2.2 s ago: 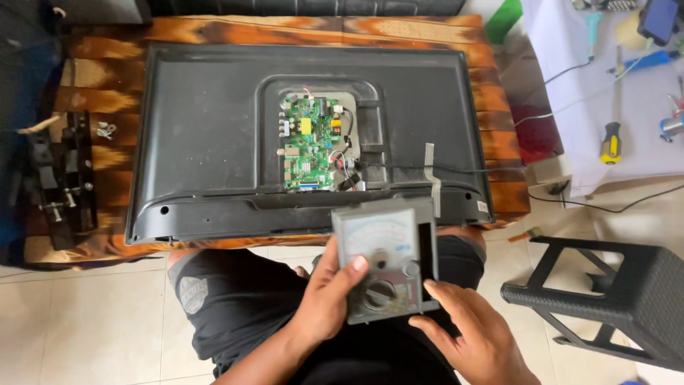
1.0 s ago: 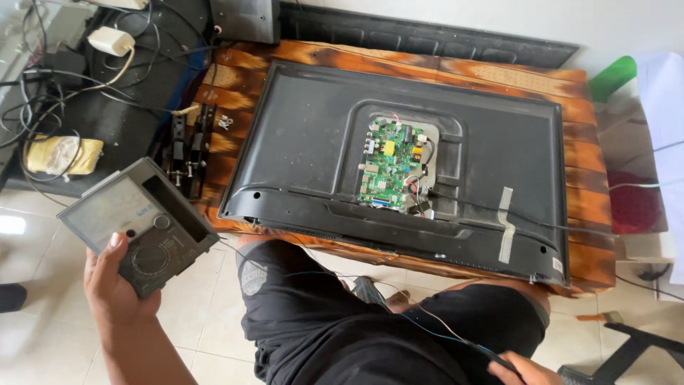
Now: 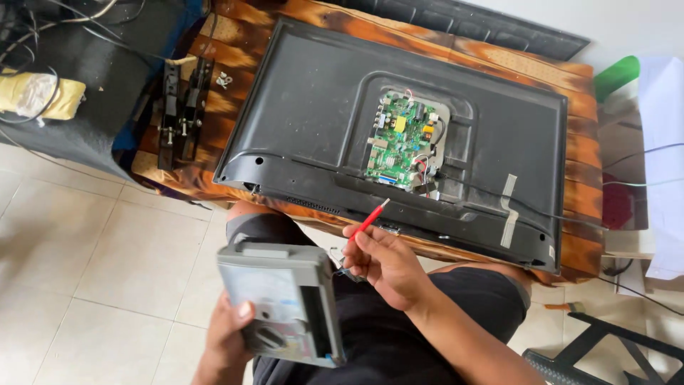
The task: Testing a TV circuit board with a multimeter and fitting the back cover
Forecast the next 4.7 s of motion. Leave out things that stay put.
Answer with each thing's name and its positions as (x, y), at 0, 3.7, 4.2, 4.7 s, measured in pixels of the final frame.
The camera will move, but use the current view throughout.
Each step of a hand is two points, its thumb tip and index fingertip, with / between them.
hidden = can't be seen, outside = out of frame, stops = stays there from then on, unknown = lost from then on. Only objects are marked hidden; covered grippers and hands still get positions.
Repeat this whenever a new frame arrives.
red test probe with blue lead: (367, 222) (345, 139) stops
left hand: (249, 306)/(269, 281) (337, 140)/(334, 137) (336, 139)/(333, 136) (330, 134)/(334, 137)

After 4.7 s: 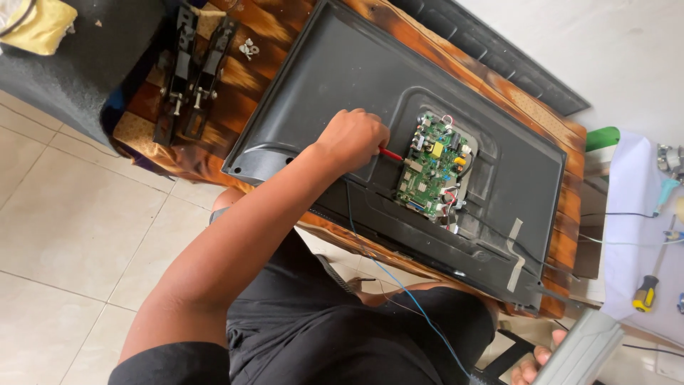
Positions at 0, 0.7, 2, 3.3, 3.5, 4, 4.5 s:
grey analog multimeter: hidden (545, 352) (320, 212) (210, 115) (177, 79) (168, 50) (195, 37)
red test probe with blue lead: (390, 155) (388, 152) (377, 144) stops
black test probe with thin lead: hidden hidden hidden (358, 294) (403, 319) hidden hidden
left hand: (370, 145)/(375, 150) (373, 139)/(375, 146) (286, 237)/(297, 212) (145, 136)/(163, 156) (109, 102)/(146, 100) (99, 43)/(132, 55) (168, 45)/(134, 24)

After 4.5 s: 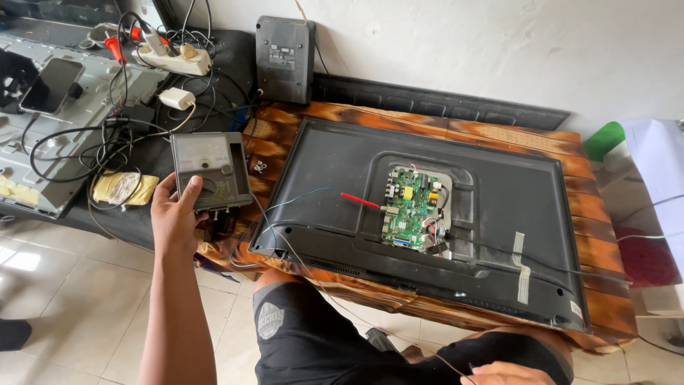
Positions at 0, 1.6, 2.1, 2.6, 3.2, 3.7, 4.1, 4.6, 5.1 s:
grey analog multimeter: (211, 170) (268, 115) (270, 130) (266, 132) stops
black test probe with thin lead: hidden hidden hidden hidden (381, 327) (289, 325) (215, 326) (247, 297) (254, 301)
left hand: (196, 178)/(182, 174) (244, 101)/(239, 117) (245, 117)/(247, 139) (237, 119)/(227, 136) (298, 288)/(306, 293) (273, 299)/(287, 297) (201, 296)/(208, 296) (225, 303)/(225, 304) (235, 302)/(236, 302)

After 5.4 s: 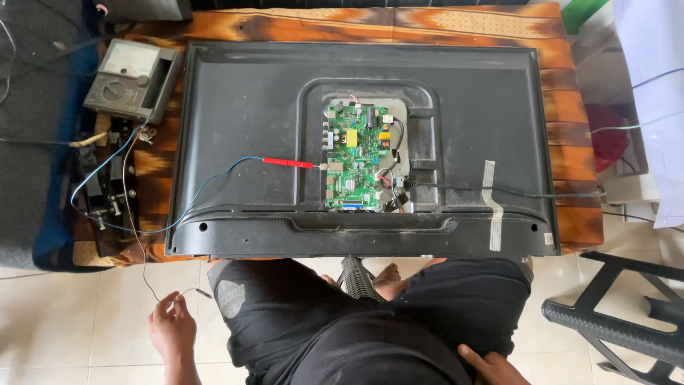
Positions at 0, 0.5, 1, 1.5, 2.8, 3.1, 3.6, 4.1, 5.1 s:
black flat TV with exposed circuit board: (363, 148) (363, 148) (363, 148) (363, 148) (367, 160) (367, 165) (366, 172) (370, 170) (414, 84)
left hand: (177, 297)/(176, 294) (205, 296)/(201, 311) (270, 314)/(219, 318) (213, 291)/(212, 285) (157, 266)/(162, 248) (161, 271)/(164, 255) (165, 265)/(159, 264) (114, 270)/(94, 264) (69, 178)/outside
right hand: (473, 370)/(459, 343) outside/(461, 346) (471, 362)/outside (516, 307)/(503, 315) (555, 237)/(550, 234) (564, 245)/(556, 247) (568, 258)/(569, 245) (655, 245)/(647, 226) outside

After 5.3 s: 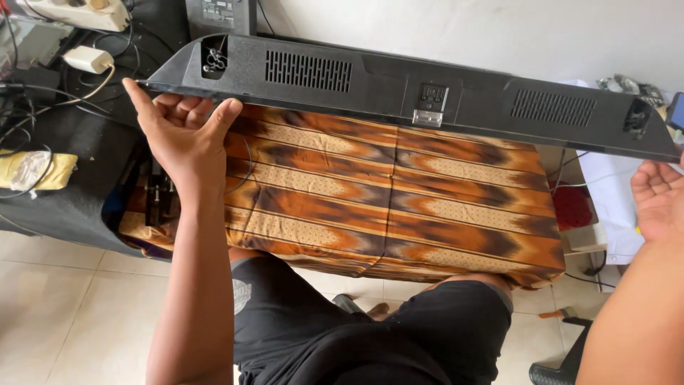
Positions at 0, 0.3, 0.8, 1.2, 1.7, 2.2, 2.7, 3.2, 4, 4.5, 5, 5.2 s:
red test probe with blue lead: (315, 175) (315, 175) (315, 175) (315, 175) (315, 175) (315, 175) (269, 203) (181, 257) (290, 343) (288, 340) (278, 323) (258, 295)
black flat TV with exposed circuit board: (422, 94) (417, 83) (406, 95) (402, 114) (393, 143) (387, 153) (391, 160) (388, 180) (385, 191) (378, 182) stops
left hand: (233, 100)/(123, 81) (238, 85)/(143, 82) (273, 107)/(259, 110) (291, 136)/(284, 107) (282, 189)/(256, 162) (244, 187)/(241, 176) (155, 177)/(164, 170) (42, 239)/(18, 238) (206, 321)/(183, 325) (281, 330)/(286, 310) (274, 330)/(281, 320) (278, 286)/(274, 265)
right hand: outside/(674, 157) outside/(681, 138) (683, 148)/(679, 149) (641, 187)/(626, 186) (438, 181)/(422, 168) (419, 203)/(409, 182) (413, 225)/(416, 228) (403, 254)/(396, 240) (387, 271)/(383, 252) (384, 267)/(387, 261) stops

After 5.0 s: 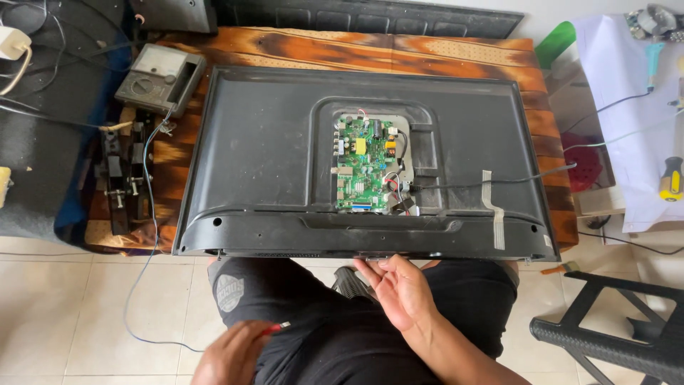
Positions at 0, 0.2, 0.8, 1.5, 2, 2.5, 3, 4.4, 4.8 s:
red test probe with blue lead: (269, 330) (236, 324) (367, 203) (374, 206) (376, 207) (376, 205) (333, 161) (325, 160) (325, 159)
black flat TV with exposed circuit board: (368, 163) (366, 165) (371, 167) (374, 169) (377, 171) (378, 172) (370, 173) (340, 166) (338, 166)
left hand: (267, 338)/(273, 326) (259, 307)/(251, 286) (347, 208)/(373, 160) (352, 208)/(382, 163) (354, 209)/(382, 162) (353, 208)/(383, 161) (334, 169)/(331, 160) (302, 152)/(314, 153) (304, 147)/(314, 152)
right hand: (380, 265)/(386, 265) (379, 264)/(384, 262) (380, 261)/(395, 276) (383, 264)/(396, 276) (382, 266)/(397, 276) (383, 269)/(399, 277) (381, 269)/(392, 270) (387, 253)/(381, 242) (385, 253)/(378, 237)

